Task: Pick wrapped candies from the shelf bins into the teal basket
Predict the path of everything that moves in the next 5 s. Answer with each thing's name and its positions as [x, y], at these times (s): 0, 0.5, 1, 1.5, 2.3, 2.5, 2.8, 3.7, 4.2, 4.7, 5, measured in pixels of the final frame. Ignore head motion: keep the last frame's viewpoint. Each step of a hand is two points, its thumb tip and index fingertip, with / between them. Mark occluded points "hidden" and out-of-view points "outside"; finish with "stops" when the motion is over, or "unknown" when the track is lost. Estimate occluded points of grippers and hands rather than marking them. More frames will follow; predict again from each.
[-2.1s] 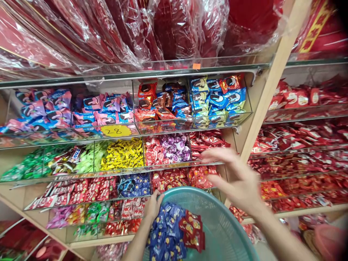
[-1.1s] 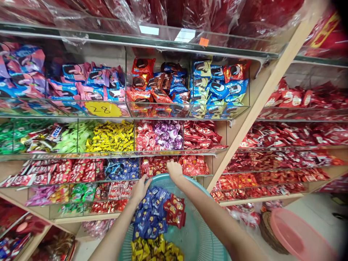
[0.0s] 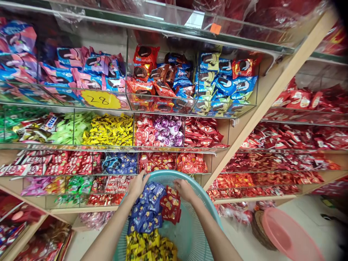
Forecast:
teal plastic basket: [169, 223] [169, 224] [169, 224] [168, 222] [165, 218] [165, 218] [164, 218] [169, 222] [170, 222] [169, 221] [170, 218]
red candy packet: [172, 194] [169, 202] [168, 204] hidden hidden hidden hidden hidden hidden hidden hidden
right hand: [176, 186]/[173, 185] [165, 214]/[170, 204] [170, 215]/[171, 201] [164, 169]/[165, 165] [162, 164]/[165, 159] [164, 161]/[166, 159] [166, 164]/[169, 163] unknown

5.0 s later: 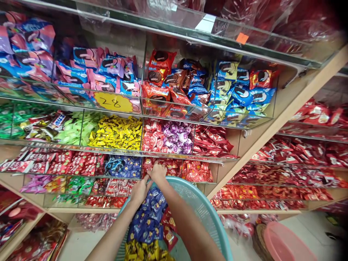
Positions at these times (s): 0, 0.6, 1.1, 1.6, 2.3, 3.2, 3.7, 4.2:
red candy packet: hidden [152, 172] [170, 210] [167, 218] hidden hidden hidden hidden
red candy packet: hidden hidden hidden hidden hidden [160, 171] [169, 173] [175, 193]
right hand: [149, 171]/[155, 164] [151, 166]/[158, 163] [171, 215]/[170, 199] [171, 227]/[167, 205] [171, 171]/[170, 171] [160, 167]/[161, 169] [170, 168]/[170, 170] [177, 185]/[176, 181]

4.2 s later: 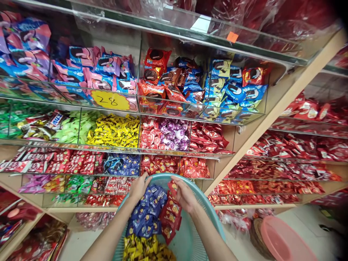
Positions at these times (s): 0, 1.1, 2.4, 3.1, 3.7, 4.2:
red candy packet: [173, 188] [166, 187] hidden hidden hidden hidden
right hand: [174, 180]/[173, 177] [169, 186]/[168, 184] unknown

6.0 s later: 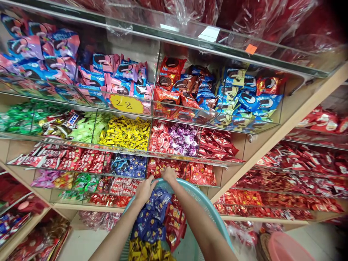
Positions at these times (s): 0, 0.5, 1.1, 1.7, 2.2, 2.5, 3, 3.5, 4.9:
teal plastic basket: [175, 231] [174, 231] [174, 234] [173, 237] [174, 237] [174, 236] [173, 236] [174, 236] [174, 233]
red candy packet: hidden [165, 171] [170, 182] [178, 201] [179, 202] hidden hidden hidden hidden
right hand: [161, 172]/[163, 173] [166, 166]/[166, 168] [175, 173]/[175, 175] [175, 189]/[175, 196] [180, 195]/[180, 187] [177, 208]/[168, 188] [174, 209]/[164, 184] [172, 195]/[168, 178] [156, 160]/[156, 162]

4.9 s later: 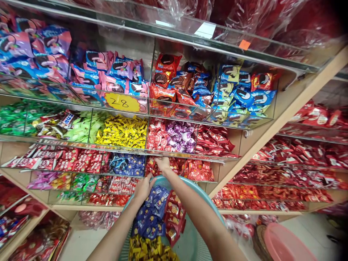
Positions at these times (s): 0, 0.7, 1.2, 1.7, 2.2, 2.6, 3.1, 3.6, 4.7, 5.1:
teal plastic basket: [173, 228] [173, 230] [174, 229] [175, 227] [175, 226] [173, 225] [172, 228] [170, 230] [176, 240] [164, 243]
red candy packet: hidden hidden hidden hidden [152, 171] [158, 170] [167, 188] [174, 215] hidden hidden
left hand: [155, 179]/[153, 178] [156, 178]/[153, 180] [156, 178]/[153, 180] [155, 178]/[153, 179] [156, 179]/[153, 179] [156, 178]/[153, 180] [155, 178]/[153, 179] [156, 178]/[153, 179] [143, 192]/[141, 191] [126, 202]/[123, 202]
right hand: [155, 158]/[154, 160] [186, 183]/[187, 187] [183, 184]/[184, 188] [154, 164]/[155, 170] [149, 165]/[153, 168] [158, 165]/[162, 168] [174, 188]/[176, 186] [179, 216]/[183, 212] [217, 228]/[215, 215] [203, 221]/[200, 208]

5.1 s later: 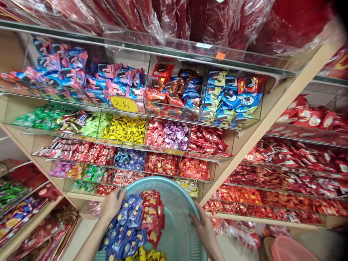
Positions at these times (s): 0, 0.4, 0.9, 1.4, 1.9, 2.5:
teal plastic basket: [155, 227] [146, 217] [142, 214] [144, 218] stops
red candy packet: hidden hidden hidden hidden [169, 168] [143, 192]
left hand: [125, 189]/[124, 190] [122, 181]/[121, 182] [122, 179]/[124, 177] stops
right hand: [192, 212]/[191, 201] [182, 208]/[184, 199] [175, 185]/[178, 180] [166, 172]/[171, 165] [166, 172]/[171, 167] [144, 181]/[146, 182]

